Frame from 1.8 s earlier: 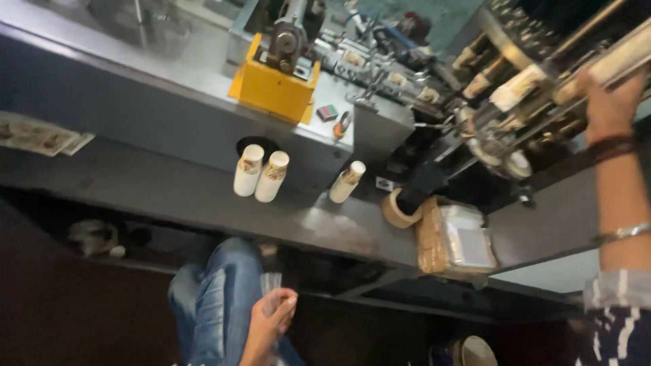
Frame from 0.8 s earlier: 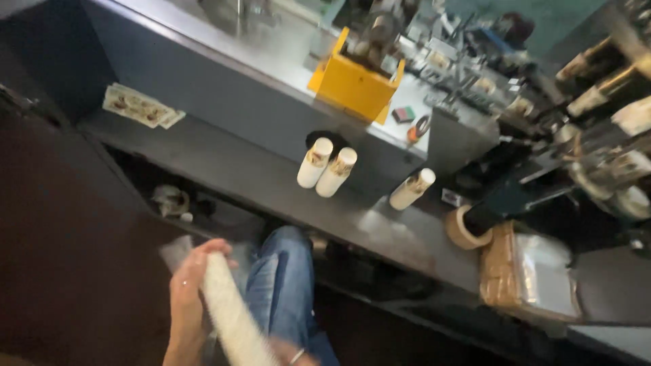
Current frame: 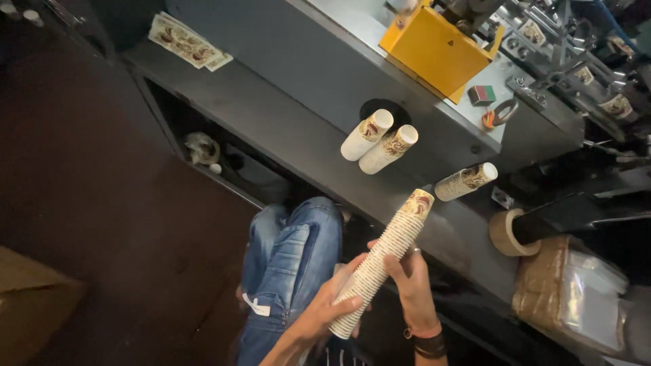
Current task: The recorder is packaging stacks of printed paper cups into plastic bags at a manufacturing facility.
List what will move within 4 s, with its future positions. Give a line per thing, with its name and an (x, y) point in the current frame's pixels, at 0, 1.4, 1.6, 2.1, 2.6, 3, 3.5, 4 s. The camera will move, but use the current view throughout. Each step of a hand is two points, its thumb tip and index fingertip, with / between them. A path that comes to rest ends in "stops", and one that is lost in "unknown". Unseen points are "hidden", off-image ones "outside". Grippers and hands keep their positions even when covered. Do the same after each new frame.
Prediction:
clear plastic bag: (341, 280) (337, 278) (334, 279) (331, 280) (335, 279) (327, 273) (335, 286) (330, 279)
stack of printed paper cups: (378, 266) (363, 289) (360, 288) (358, 283) (369, 285) (379, 265) (427, 201) (427, 185)
left hand: (361, 304)/(369, 257) (353, 293)/(367, 261) (351, 295)/(370, 263) (349, 291)/(364, 259) (348, 281)/(370, 281) (332, 268)/(351, 258) (346, 278)/(358, 267) (352, 287)/(359, 279)
right hand: (393, 253)/(388, 236) (403, 238)/(402, 218) (444, 193)/(471, 172) (385, 191)/(403, 181) (390, 265)/(378, 242) (353, 284)/(366, 260) (402, 212)/(421, 210) (397, 200)/(422, 195)

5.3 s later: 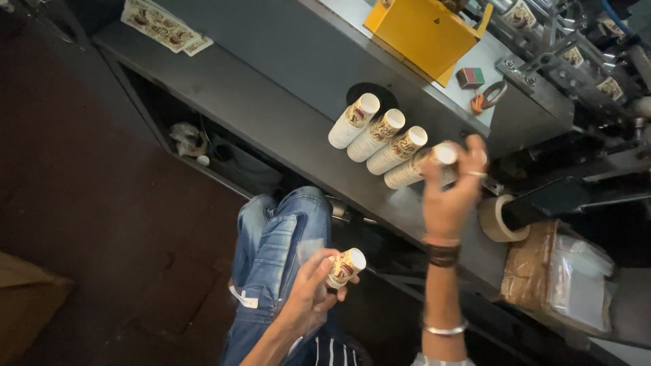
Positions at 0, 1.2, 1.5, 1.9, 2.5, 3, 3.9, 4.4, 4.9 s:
clear plastic bag: (310, 259) (333, 268) (352, 285) (355, 284) (356, 281) (356, 280) (326, 262) (328, 265) (310, 259)
stack of printed paper cups: hidden (460, 168) (459, 166) (459, 166) (439, 188) stops
short stack of printed paper cups: hidden hidden hidden hidden hidden hidden hidden (365, 283) (345, 265)
left hand: (327, 259)/(342, 257) (334, 268)/(345, 257) (346, 277)/(351, 285) (348, 278)/(348, 289) (353, 280)/(356, 288) (354, 281)/(355, 290) (357, 283)/(355, 275) (348, 280)/(345, 249) (342, 271)/(342, 255)
right hand: (428, 164)/(475, 143) (431, 184)/(481, 172) (420, 210)/(461, 201) (389, 243)/(398, 226) (412, 198)/(433, 193) (413, 211)/(440, 198) outside (362, 296)/(375, 259) (376, 260)/(394, 231)

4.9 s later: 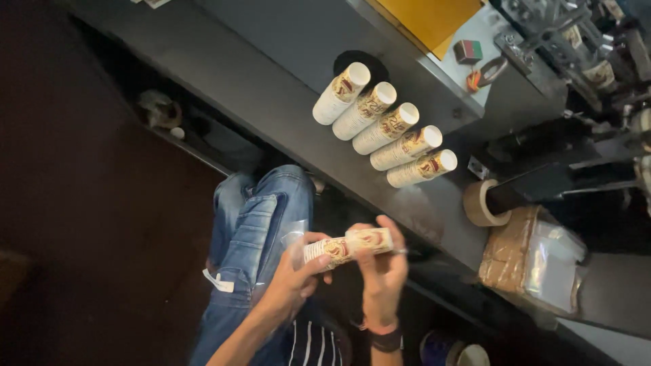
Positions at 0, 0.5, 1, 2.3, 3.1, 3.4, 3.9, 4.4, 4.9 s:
clear plastic bag: (295, 244) (299, 247) (300, 247) (311, 254) (326, 258) stops
short stack of printed paper cups: (331, 251) (335, 259) (337, 258) (453, 177) (457, 164) (463, 165) (462, 165) (469, 167) (482, 175)
left hand: (327, 258)/(328, 241) (324, 253)/(335, 249) (327, 253)/(336, 249) (291, 241)/(329, 230) (326, 265)/(328, 275) (327, 264)/(331, 274) stops
right hand: (363, 248)/(383, 219) (425, 176)/(469, 161) (442, 175)/(483, 154) (432, 182)/(450, 180) (443, 169)/(474, 161) (448, 169)/(481, 162) (446, 168)/(479, 159) (454, 169)/(484, 166) (467, 173)/(499, 172)

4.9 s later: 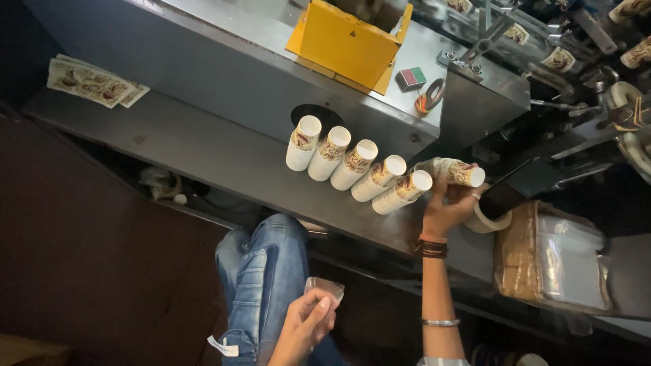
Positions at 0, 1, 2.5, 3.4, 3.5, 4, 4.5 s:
short stack of printed paper cups: (458, 173) (445, 175) (429, 167) (413, 167) (416, 168) (423, 171) (425, 166)
right hand: (443, 174)/(474, 166) (432, 180)/(475, 168) (408, 177)/(428, 161) (396, 182)/(415, 156) (399, 180)/(417, 156) (402, 178)/(417, 159) (410, 177)/(427, 167)

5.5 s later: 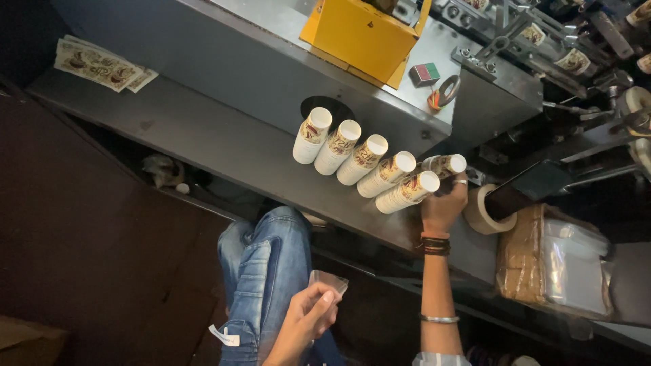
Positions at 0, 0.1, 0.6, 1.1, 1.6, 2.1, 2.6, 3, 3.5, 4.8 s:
right hand: (424, 172)/(447, 164) (424, 172)/(449, 163) (425, 176)/(444, 167) (423, 176)/(446, 165) (427, 173)/(455, 161) (426, 176)/(441, 165) (428, 173)/(451, 164) (422, 174)/(438, 167) (446, 177)/(466, 167) (414, 225)/(437, 216)

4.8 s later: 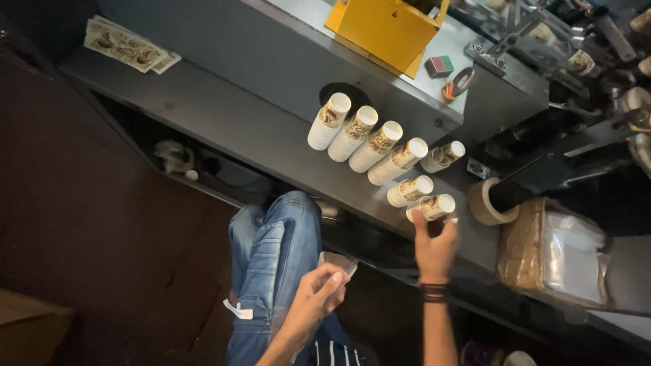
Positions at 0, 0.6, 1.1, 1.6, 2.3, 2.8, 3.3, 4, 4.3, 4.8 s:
clear plastic bag: (337, 268) (335, 267) (337, 268) (347, 277) (343, 291) (320, 314) (295, 324) (281, 324) (329, 327) (413, 164)
left hand: (340, 275)/(346, 283) (338, 274)/(344, 282) (339, 276)/(344, 286) (340, 281)/(340, 291) (336, 291)/(338, 296) (315, 341)/(305, 333) (302, 313)/(304, 297) (301, 317)/(302, 318) (332, 327)/(334, 315) (403, 179)/(408, 179)
right hand: (423, 210)/(444, 203) (412, 211)/(441, 201) (432, 192)/(457, 175) (389, 220)/(409, 205) (346, 289)/(335, 278) (355, 275)/(350, 273) (316, 289)/(303, 290) (312, 323)/(315, 330) (344, 330)/(340, 328) (431, 166)/(430, 159)

